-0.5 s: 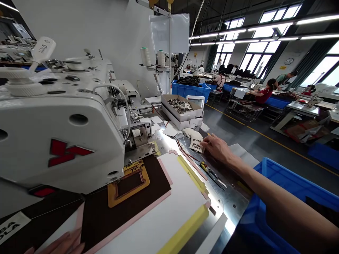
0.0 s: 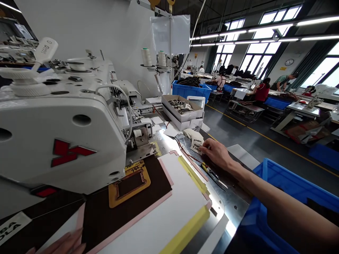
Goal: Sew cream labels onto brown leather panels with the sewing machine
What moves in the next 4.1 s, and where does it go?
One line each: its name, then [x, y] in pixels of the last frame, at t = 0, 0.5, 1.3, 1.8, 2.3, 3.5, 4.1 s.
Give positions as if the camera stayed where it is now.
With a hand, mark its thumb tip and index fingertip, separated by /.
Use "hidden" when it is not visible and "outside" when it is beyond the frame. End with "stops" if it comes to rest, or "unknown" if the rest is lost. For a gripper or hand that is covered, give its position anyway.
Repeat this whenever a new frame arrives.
cream BIMBA Y LOLA label: [197, 146] [152, 174] [138, 180] [134, 186] [134, 187] [132, 189] [130, 191]
right hand: [201, 147]/[204, 149] [154, 165]/[161, 169] [136, 171]/[142, 173] [137, 177]/[140, 180] [139, 175]/[139, 176] [135, 186]/[140, 186] [129, 190]/[137, 189]

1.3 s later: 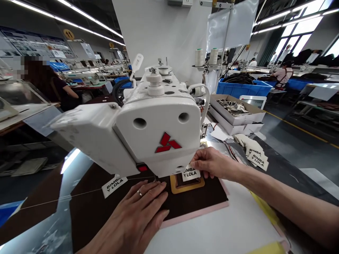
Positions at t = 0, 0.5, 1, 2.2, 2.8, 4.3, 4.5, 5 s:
cream BIMBA Y LOLA label: [191, 173] [186, 178] [186, 178] [184, 179] [182, 180] stops
left hand: [162, 213]/[169, 194] [171, 211]/[178, 193] [180, 210]/[183, 184] [184, 206]/[183, 183] [154, 218]/[161, 198] [156, 219]/[162, 197] [156, 218]/[162, 196] [157, 215]/[163, 194]
right hand: [190, 164]/[194, 168] [189, 170]/[192, 173] [190, 168]/[190, 169] [188, 177]/[190, 179] [183, 180]/[187, 181] [181, 181]/[185, 182] stops

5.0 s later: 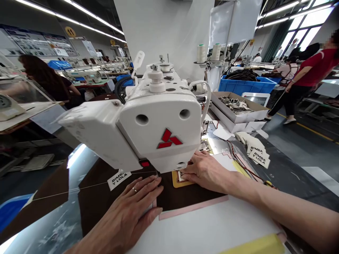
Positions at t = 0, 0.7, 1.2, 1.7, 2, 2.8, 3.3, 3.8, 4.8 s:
cream BIMBA Y LOLA label: [182, 176] [182, 170] [186, 167] [170, 179] [171, 179] [174, 175] [174, 177] [174, 175] [176, 177]
left hand: [159, 209]/[164, 189] [154, 203]/[160, 185] [154, 206]/[160, 188] [137, 213]/[145, 200] [161, 198]/[169, 185] [169, 201]/[181, 181] [168, 200]/[177, 179] stops
right hand: [183, 176]/[184, 177] [182, 168]/[188, 171] [198, 168]/[194, 170] [199, 194]/[192, 190] [187, 195]/[184, 188] [187, 190]/[186, 185] [184, 192]/[183, 186] [182, 195]/[182, 187] [217, 196]/[209, 185]

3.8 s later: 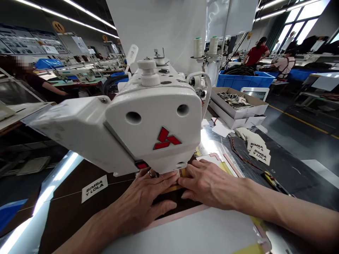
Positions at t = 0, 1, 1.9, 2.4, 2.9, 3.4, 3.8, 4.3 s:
cream BIMBA Y LOLA label: [174, 174] [175, 177] [173, 175] [176, 169] [174, 169] [184, 172] stops
brown leather panel: [178, 196] [178, 196] [178, 196] [178, 196] [178, 196] [178, 196] [178, 196] [187, 188]
left hand: [168, 201]/[179, 178] [170, 200]/[178, 177] [170, 193]/[179, 176] [168, 186]/[174, 171] [161, 192]/[168, 171] [140, 211]/[148, 186] [154, 210]/[156, 182] [157, 197]/[163, 197]
right hand: [183, 195]/[182, 186] [219, 194]/[210, 184] [227, 178]/[220, 171] [227, 180]/[220, 174] [229, 180]/[221, 174] [237, 176]/[228, 171] [231, 181]/[222, 175] [215, 187]/[215, 191]

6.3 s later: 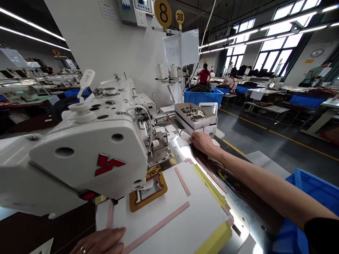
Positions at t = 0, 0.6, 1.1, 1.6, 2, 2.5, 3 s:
small white paper scrap: [192, 138] [145, 192] stops
right hand: [190, 142]/[193, 139] [174, 210]/[177, 211] outside/[153, 206] outside/[152, 205] [163, 253]/[155, 207] outside/[151, 210] outside/[145, 214]

